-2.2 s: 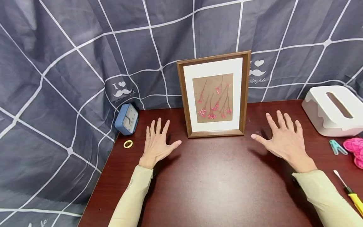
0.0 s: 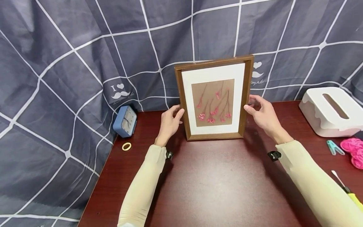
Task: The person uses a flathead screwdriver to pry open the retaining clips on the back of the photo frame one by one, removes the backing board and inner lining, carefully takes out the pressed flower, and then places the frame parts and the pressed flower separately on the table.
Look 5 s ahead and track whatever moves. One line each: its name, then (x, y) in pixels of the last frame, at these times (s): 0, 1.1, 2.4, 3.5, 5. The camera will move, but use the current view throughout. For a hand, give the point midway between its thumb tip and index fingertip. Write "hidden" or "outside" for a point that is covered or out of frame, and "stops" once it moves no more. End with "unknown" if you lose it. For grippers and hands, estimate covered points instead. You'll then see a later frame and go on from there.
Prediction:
wooden photo frame: (214, 102) (229, 148) (220, 160) (218, 157) (217, 155)
left hand: (185, 108) (185, 142) (191, 161) stops
right hand: (248, 101) (262, 144) (253, 161) (250, 159) unknown

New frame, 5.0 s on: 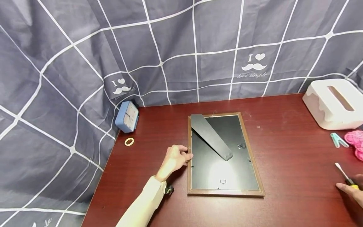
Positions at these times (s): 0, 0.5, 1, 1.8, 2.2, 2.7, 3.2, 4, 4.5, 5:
yellow-handled flathead screwdriver: hidden hidden hidden (261, 156) (223, 162) (212, 165) (212, 165) stops

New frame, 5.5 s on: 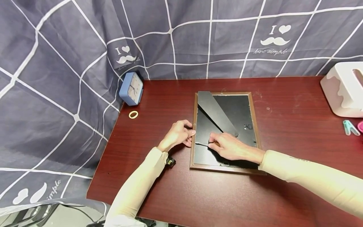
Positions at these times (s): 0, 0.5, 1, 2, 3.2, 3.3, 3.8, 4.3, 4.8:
yellow-handled flathead screwdriver: (214, 146) (214, 145) (218, 137) (211, 125) (210, 125) (210, 125) (210, 125) (211, 125) (228, 131)
left hand: (196, 130) (197, 130) (198, 127) (200, 126) (200, 126) (200, 126) (200, 126) (200, 125) (196, 101)
right hand: (212, 147) (212, 146) (215, 138) (210, 129) (209, 126) (209, 126) (209, 126) (209, 128) (224, 130)

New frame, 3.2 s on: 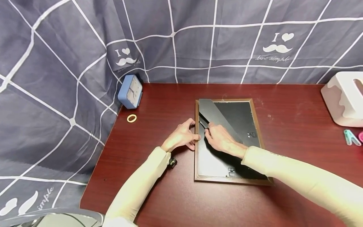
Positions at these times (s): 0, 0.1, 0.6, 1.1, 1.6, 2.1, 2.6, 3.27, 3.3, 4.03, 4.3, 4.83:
wooden photo frame: (229, 138) (229, 138) (229, 138) (229, 137) (229, 138) (232, 140) (241, 148) (252, 146) stops
yellow-handled flathead screwdriver: (211, 131) (211, 131) (211, 131) (212, 131) (230, 137) (245, 139) (245, 136) (228, 135) (227, 135) (226, 141) stops
left hand: (201, 132) (201, 132) (201, 131) (201, 130) (196, 105) (201, 102) (199, 118) (201, 145) (201, 147) (206, 144) stops
right hand: (210, 132) (209, 132) (210, 132) (210, 133) (226, 136) (241, 138) (242, 135) (225, 136) (224, 137) (224, 143) stops

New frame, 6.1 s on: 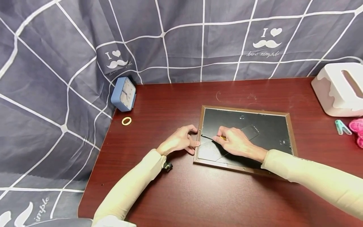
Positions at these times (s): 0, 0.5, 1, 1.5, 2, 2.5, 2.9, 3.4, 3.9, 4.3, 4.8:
wooden photo frame: (246, 139) (246, 139) (247, 139) (248, 139) (247, 142) (243, 147) (242, 149) (238, 146) (235, 139) stops
yellow-handled flathead screwdriver: (221, 138) (220, 138) (222, 137) (238, 139) (245, 139) (249, 135) (245, 133) (234, 133) (227, 132) (220, 129) (219, 129)
left hand: (202, 139) (202, 140) (201, 132) (218, 107) (221, 112) (210, 124) (206, 135) (202, 144) (204, 148) (202, 130) (203, 127)
right hand: (218, 139) (217, 139) (220, 139) (236, 140) (243, 140) (247, 136) (243, 135) (232, 133) (225, 132) (219, 130) (217, 129)

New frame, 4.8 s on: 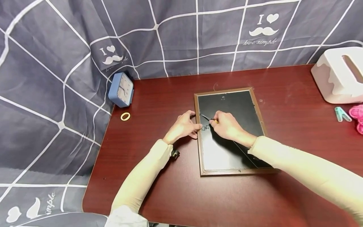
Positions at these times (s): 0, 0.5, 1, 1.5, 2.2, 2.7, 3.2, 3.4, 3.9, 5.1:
yellow-handled flathead screwdriver: (216, 122) (216, 121) (215, 121) (215, 121) (216, 121) (215, 119) (216, 120) (216, 120) (219, 119) (253, 120)
left hand: (201, 120) (201, 121) (201, 121) (202, 121) (201, 121) (202, 121) (202, 121) (202, 122) (200, 111) (191, 107)
right hand: (214, 122) (214, 121) (214, 121) (214, 121) (214, 122) (212, 120) (214, 121) (214, 122) (217, 119) (249, 120)

